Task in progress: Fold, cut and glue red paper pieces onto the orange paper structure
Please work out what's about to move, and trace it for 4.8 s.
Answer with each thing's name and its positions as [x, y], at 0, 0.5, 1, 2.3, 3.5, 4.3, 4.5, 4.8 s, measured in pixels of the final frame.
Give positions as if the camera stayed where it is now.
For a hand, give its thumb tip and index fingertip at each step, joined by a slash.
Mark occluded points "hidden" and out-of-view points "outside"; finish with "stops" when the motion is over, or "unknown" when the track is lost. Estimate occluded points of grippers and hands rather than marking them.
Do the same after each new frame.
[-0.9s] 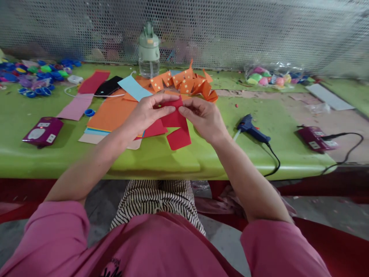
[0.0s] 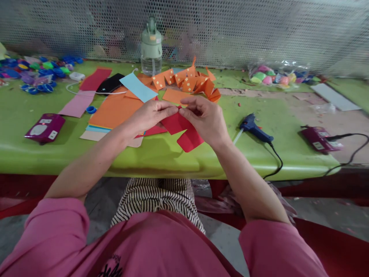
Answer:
left hand: [179, 108]/[178, 115] [179, 110]/[178, 117] [176, 113]/[177, 116] [177, 113]/[177, 114] [176, 113]/[179, 115] [174, 113]/[173, 117] [173, 111]/[168, 118] [169, 106]/[169, 120]
right hand: [178, 110]/[180, 104] [179, 110]/[181, 111] [183, 105]/[185, 108] [184, 107]/[187, 107] [178, 114]/[179, 117] [176, 116]/[178, 114] [177, 118]/[179, 114] [179, 116]/[185, 113]

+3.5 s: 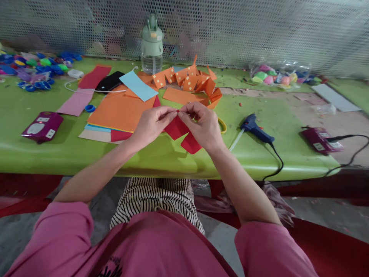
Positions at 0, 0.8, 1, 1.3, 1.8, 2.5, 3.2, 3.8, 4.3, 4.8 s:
left hand: [176, 113]/[179, 114] [175, 112]/[174, 117] [174, 111]/[169, 118] [170, 105]/[170, 120] [176, 121]/[172, 125] [176, 122]/[170, 130] [176, 131]/[173, 129] [178, 136]/[172, 134] [177, 134]/[171, 137] [167, 124]/[165, 123]
right hand: [179, 113]/[180, 116] [176, 116]/[179, 113] [178, 118]/[180, 114] [180, 116]/[186, 113] [179, 118]/[183, 114] [178, 122]/[173, 123] [176, 121]/[175, 126] [173, 122]/[173, 126] [178, 117]/[178, 122] [193, 112]/[190, 110]

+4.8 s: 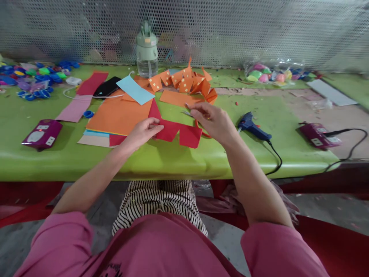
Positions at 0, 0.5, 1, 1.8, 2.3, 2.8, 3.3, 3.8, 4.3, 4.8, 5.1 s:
notched red paper strip: [179, 132] [176, 135] [169, 128] [173, 124] [166, 126] [173, 125] [168, 118] stops
left hand: [164, 126]/[162, 125] [160, 130]/[164, 125] [166, 120]/[168, 116] [166, 129]/[162, 134] [160, 128]/[161, 117] [162, 126]/[164, 121] [156, 117]/[155, 116] [136, 99]/[138, 98] [104, 94]/[106, 94] [72, 78]/[77, 78] outside
right hand: [189, 113]/[186, 111] [190, 133]/[191, 134] [171, 119]/[169, 122] [171, 116]/[170, 120] [168, 120]/[166, 122] [185, 120]/[181, 118] [184, 112]/[182, 105] [212, 113]/[209, 111] [189, 126]/[186, 130] [189, 122]/[190, 125] [187, 121]/[190, 124]

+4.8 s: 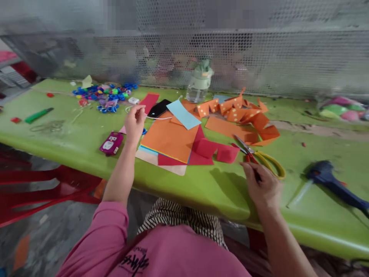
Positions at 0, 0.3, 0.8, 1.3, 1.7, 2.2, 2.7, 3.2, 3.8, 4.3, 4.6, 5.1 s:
pink paper sheet: [124, 129] [124, 129] [124, 129] [133, 123] [131, 118] [165, 133] [216, 162] [214, 167] [209, 191] [208, 183] [206, 176] [206, 168]
left hand: [141, 108]/[144, 107] [95, 107]/[97, 100] [144, 131]/[143, 129] [136, 129]/[129, 124] [129, 121]/[125, 120] [161, 151]/[157, 140] [198, 174]/[193, 171] [190, 168]/[187, 168] [185, 184]/[184, 182] [186, 197]/[192, 197] [193, 193]/[197, 195] [197, 191]/[196, 191]
right hand: [243, 164]/[240, 165] [241, 163]/[240, 163] [197, 161]/[193, 162] [190, 170]/[187, 169] [193, 169]/[188, 170] [202, 165]/[191, 155] [222, 168]/[223, 170] [220, 171]/[225, 175] [216, 186]/[214, 184] [216, 181]/[216, 174] [211, 206]/[209, 192] [211, 192]/[205, 188]

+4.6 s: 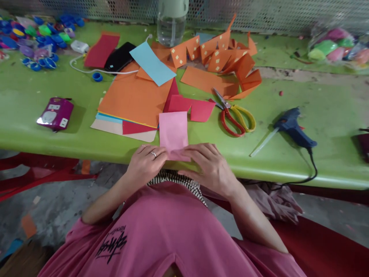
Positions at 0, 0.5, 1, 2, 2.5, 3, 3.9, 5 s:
pink paper sheet: [174, 135] [176, 126] [176, 125] [178, 125] [180, 125] [180, 124] [181, 125] [180, 134]
left hand: [164, 155]/[168, 156] [168, 153]/[168, 152] [166, 149]/[165, 151] [164, 147]/[161, 150] [172, 161]/[179, 153] [179, 168]/[179, 152] [177, 169]/[179, 153] [169, 161]/[175, 158]
right hand: [180, 164]/[180, 151] [183, 151]/[178, 148] [183, 148]/[184, 150] [186, 148]/[187, 151] [184, 147]/[187, 151] [185, 148]/[187, 151] [184, 162]/[175, 148] [183, 161]/[180, 157]

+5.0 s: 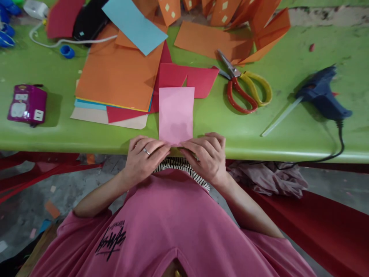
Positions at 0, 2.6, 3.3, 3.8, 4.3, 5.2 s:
pink paper sheet: [176, 116] [141, 123] [117, 123] [110, 94] [92, 101] [103, 110]
red and yellow scissors: [243, 85] hidden [240, 118] [215, 113] [170, 156] [172, 156]
left hand: [166, 149]/[173, 145] [124, 100]/[134, 72] [105, 58]/[135, 72] [138, 95]/[144, 125] [128, 99]/[140, 123] [134, 104]/[143, 134]
right hand: [183, 147]/[179, 143] [247, 167]/[223, 147] [172, 129]/[194, 123] [170, 136]/[180, 128] [176, 189]/[169, 164] [173, 184]/[168, 158]

